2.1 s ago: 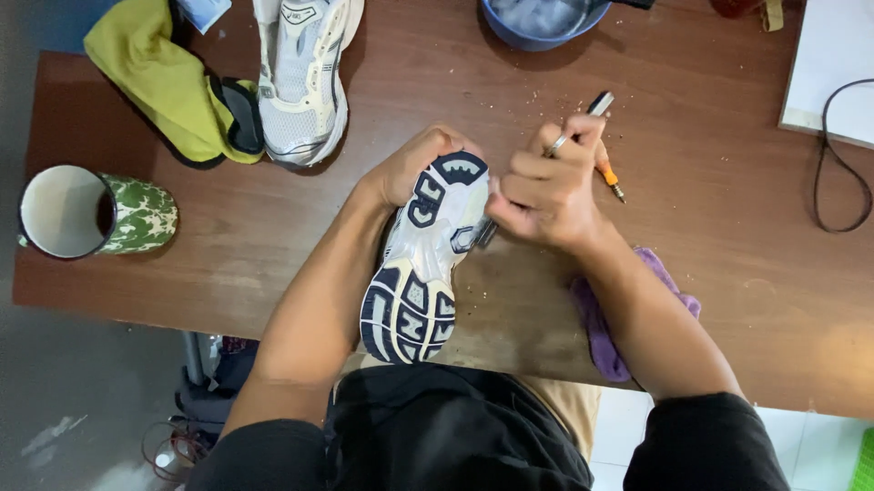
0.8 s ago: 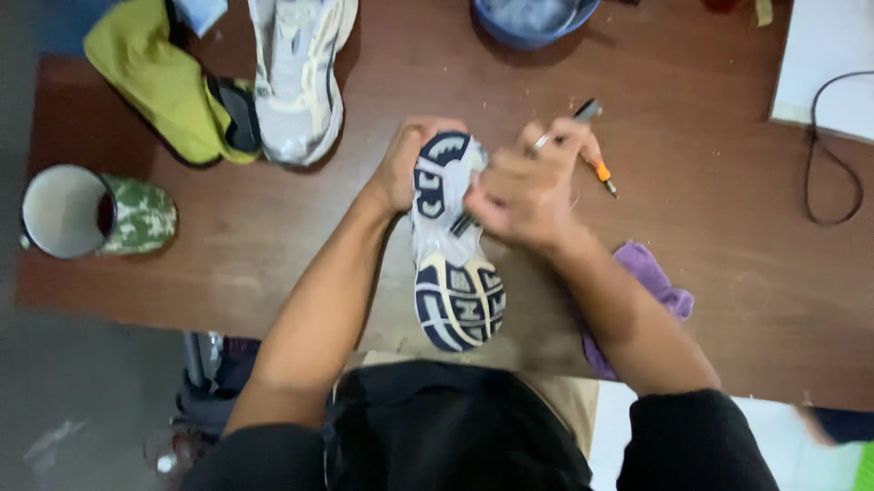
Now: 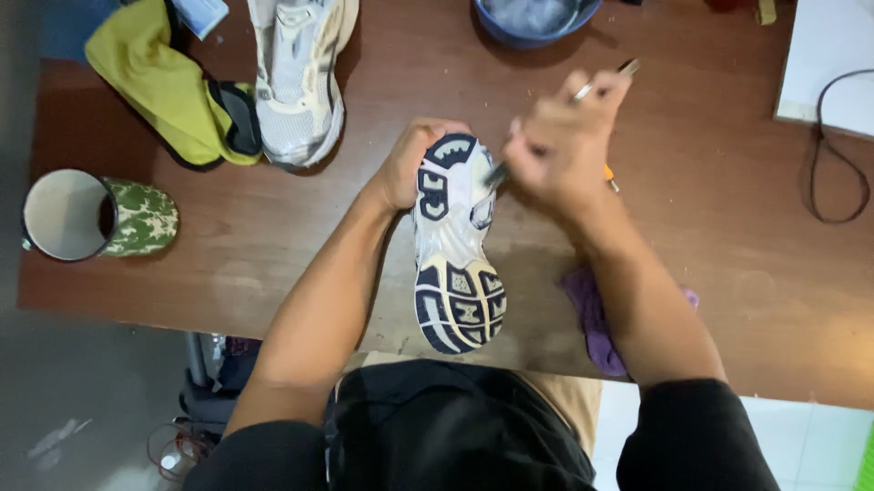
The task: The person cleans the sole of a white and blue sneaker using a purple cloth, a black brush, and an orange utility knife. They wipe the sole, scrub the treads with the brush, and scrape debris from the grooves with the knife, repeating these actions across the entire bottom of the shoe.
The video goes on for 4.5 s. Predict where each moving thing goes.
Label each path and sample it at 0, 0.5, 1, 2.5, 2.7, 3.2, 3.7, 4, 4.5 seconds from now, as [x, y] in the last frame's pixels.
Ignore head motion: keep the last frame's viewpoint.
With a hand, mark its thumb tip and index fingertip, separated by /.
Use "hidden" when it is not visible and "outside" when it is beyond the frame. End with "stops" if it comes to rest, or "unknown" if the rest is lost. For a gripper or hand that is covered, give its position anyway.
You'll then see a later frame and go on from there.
black scrubbing brush: [560, 125] [531, 148] [565, 101] [550, 106] [526, 131] [573, 98] [801, 75] [658, 301] [579, 260]
purple cloth: [608, 316] [608, 316] [608, 316] [608, 316] [608, 316] [608, 316] [608, 316] [608, 316] [516, 254]
left hand: [469, 158]/[465, 171] [471, 163]/[469, 174] [469, 169]/[463, 177] [473, 169]/[464, 177] [471, 165]/[463, 174] [476, 174]/[482, 177] [469, 158]/[473, 165] [462, 162]/[464, 170] [448, 131]/[486, 150]
right hand: [514, 132]/[534, 163] [506, 136]/[528, 168] [521, 102]/[537, 135] [513, 93]/[541, 130] [498, 113]/[523, 149] [540, 86]/[558, 120] [811, 53]/[780, 72] [618, 317]/[641, 256] [538, 231]/[561, 201]

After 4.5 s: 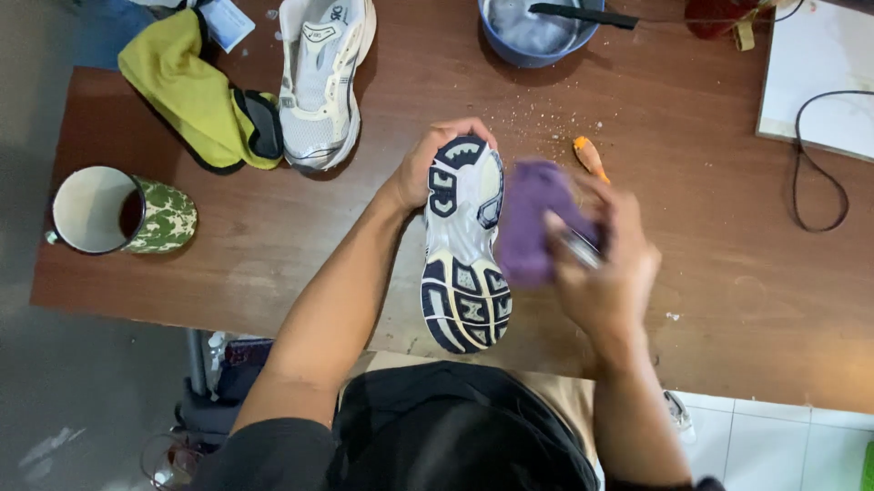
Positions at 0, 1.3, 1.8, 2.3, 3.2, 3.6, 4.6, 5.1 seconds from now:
black scrubbing brush: [587, 252] [533, 188] [526, 148] [600, 173] [513, 231] [664, 277] [565, 31] outside
purple cloth: [539, 222] [509, 190] [505, 167] [556, 183] [519, 181] [643, 254] [698, 251] [698, 251]
left hand: [464, 134]/[498, 153] [457, 137]/[477, 162] [462, 141]/[477, 163] [465, 141]/[483, 165] [465, 137]/[486, 164] [465, 138]/[477, 158] [461, 120]/[493, 146] [456, 118]/[493, 140]
right hand: [548, 226]/[570, 197] [504, 181]/[519, 206] [495, 152]/[509, 153] [547, 174]/[556, 164] [503, 211]/[502, 186] [628, 288]/[632, 262] [557, 31]/[562, 25] [586, 1]/outside

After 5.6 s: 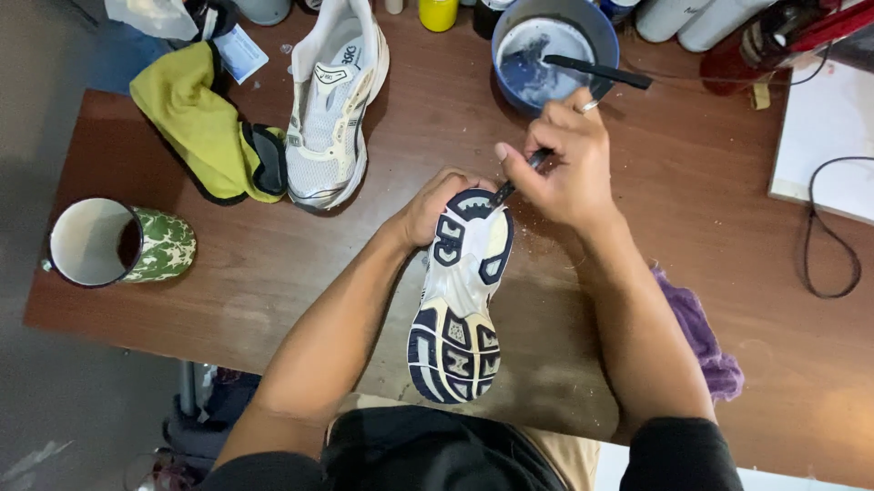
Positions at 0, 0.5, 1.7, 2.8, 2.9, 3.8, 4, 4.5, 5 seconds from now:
white sneaker with navy tread: [460, 293] [470, 292] [502, 302] [501, 297] [497, 300] [455, 311] [459, 310] [459, 315] [469, 309]
black scrubbing brush: [549, 147] [539, 164] [545, 161] [547, 161] [561, 155] [530, 183] [549, 166] [551, 163] [567, 161]
left hand: [485, 197]/[472, 215] [481, 186]/[478, 213] [480, 196]/[481, 231] [478, 195]/[482, 224] [481, 199]/[486, 222] [487, 220]/[461, 225] [488, 208]/[462, 223] [490, 215]/[469, 231] [487, 205]/[478, 222]
right hand: [502, 142]/[537, 164] [486, 164]/[519, 190] [497, 162]/[535, 183] [504, 153]/[537, 186] [515, 146]/[545, 179] [489, 175]/[527, 205] [496, 164]/[532, 196] [497, 163]/[536, 196] [521, 151]/[551, 189]

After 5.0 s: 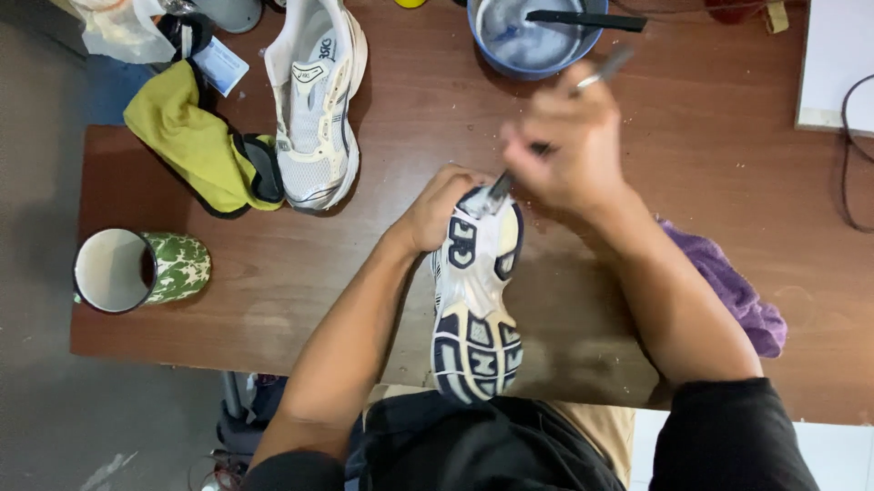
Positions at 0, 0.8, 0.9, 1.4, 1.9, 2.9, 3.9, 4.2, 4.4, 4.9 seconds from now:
white sneaker with navy tread: [477, 293] [504, 237] [496, 221] [502, 236] [518, 261] [529, 281] [538, 277] stops
black scrubbing brush: [557, 128] [608, 136] [545, 188] [609, 143] [589, 137] [537, 174] [580, 138] [565, 149] [583, 126] [551, 160]
left hand: [483, 185]/[476, 204] [418, 214]/[471, 176] [420, 214]/[470, 177] [419, 214]/[471, 176] [428, 213]/[486, 191] [445, 210]/[492, 216] [454, 216]/[499, 215] [455, 213]/[499, 216] [453, 211]/[507, 208] [453, 203]/[499, 204]
right hand: [507, 125]/[544, 160] [513, 132]/[552, 187] [491, 169]/[528, 215] [526, 128]/[549, 187] [506, 146]/[540, 189] [473, 172]/[518, 211] [492, 143]/[529, 187] [486, 157]/[531, 196] [494, 141]/[539, 183] [477, 168]/[520, 204]

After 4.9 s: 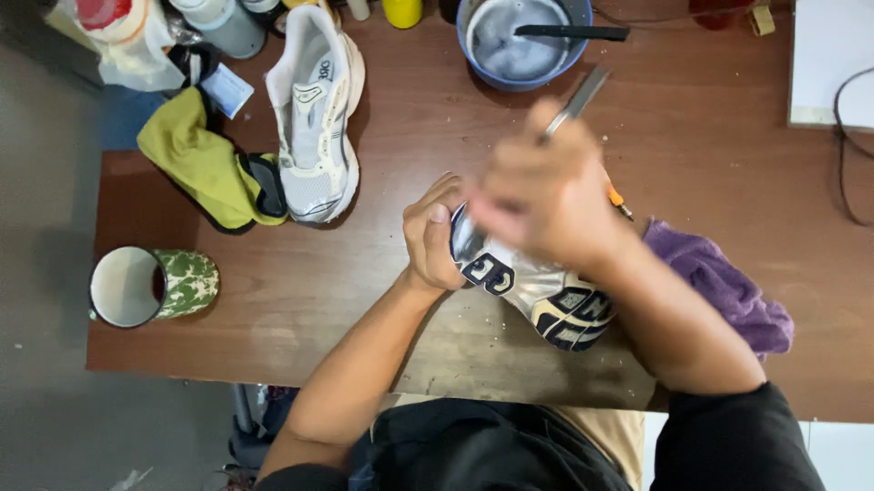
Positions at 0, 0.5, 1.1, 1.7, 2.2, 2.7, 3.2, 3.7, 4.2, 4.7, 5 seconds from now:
white sneaker with navy tread: [530, 280] [517, 242] [514, 235] [508, 231] [508, 223] [507, 223] [505, 233] [507, 265] [482, 258] [450, 286] [449, 291]
black scrubbing brush: [533, 164] [522, 188] [527, 168] [532, 167] [507, 197] [505, 194] [586, 129] [521, 174] [597, 44] [599, 25] [502, 147]
left hand: [440, 208]/[488, 209] [416, 207]/[465, 181] [412, 206]/[457, 180] [400, 198]/[459, 176] [400, 195]/[458, 173] [406, 196]/[454, 173] [406, 190]/[452, 171] [422, 177]/[474, 175] [433, 137]/[480, 163] [462, 153]/[484, 203] [481, 163]/[487, 196]
right hand: [462, 174]/[506, 208] [467, 178]/[500, 208] [460, 174]/[496, 209] [465, 184]/[505, 213] [453, 200]/[495, 226] [458, 192]/[490, 223] [515, 132]/[553, 171] [466, 174]/[504, 207] [583, 53]/[572, 39] [564, 25]/[568, 17] [451, 162]/[499, 175]

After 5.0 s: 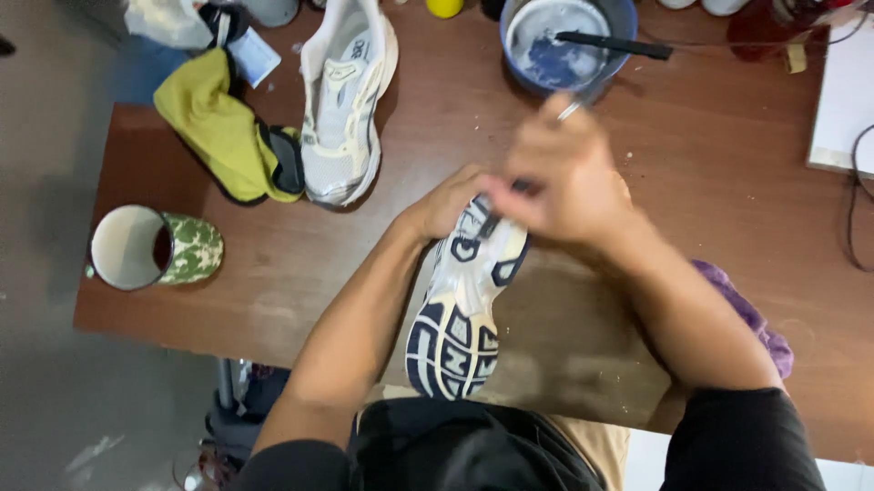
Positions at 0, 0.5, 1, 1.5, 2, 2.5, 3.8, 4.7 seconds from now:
white sneaker with navy tread: [464, 295] [463, 303] [463, 300] [466, 302] [467, 302] [463, 307] [518, 242] [517, 242]
black scrubbing brush: [539, 157] [523, 194] [537, 173] [550, 153] [534, 177] [510, 213] [553, 157] [540, 171]
left hand: [511, 170]/[512, 204] [507, 207]/[506, 224] [516, 196]/[519, 224] [510, 229]/[508, 229] [504, 215]/[496, 222] [510, 217]/[497, 227] [443, 154]/[482, 157] [446, 153]/[481, 152]
right hand: [488, 166]/[531, 185] [472, 207]/[514, 222] [472, 194]/[511, 217] [482, 185]/[522, 207] [466, 211]/[510, 228] [459, 228]/[499, 245] [502, 159]/[521, 191] [498, 168]/[522, 197]

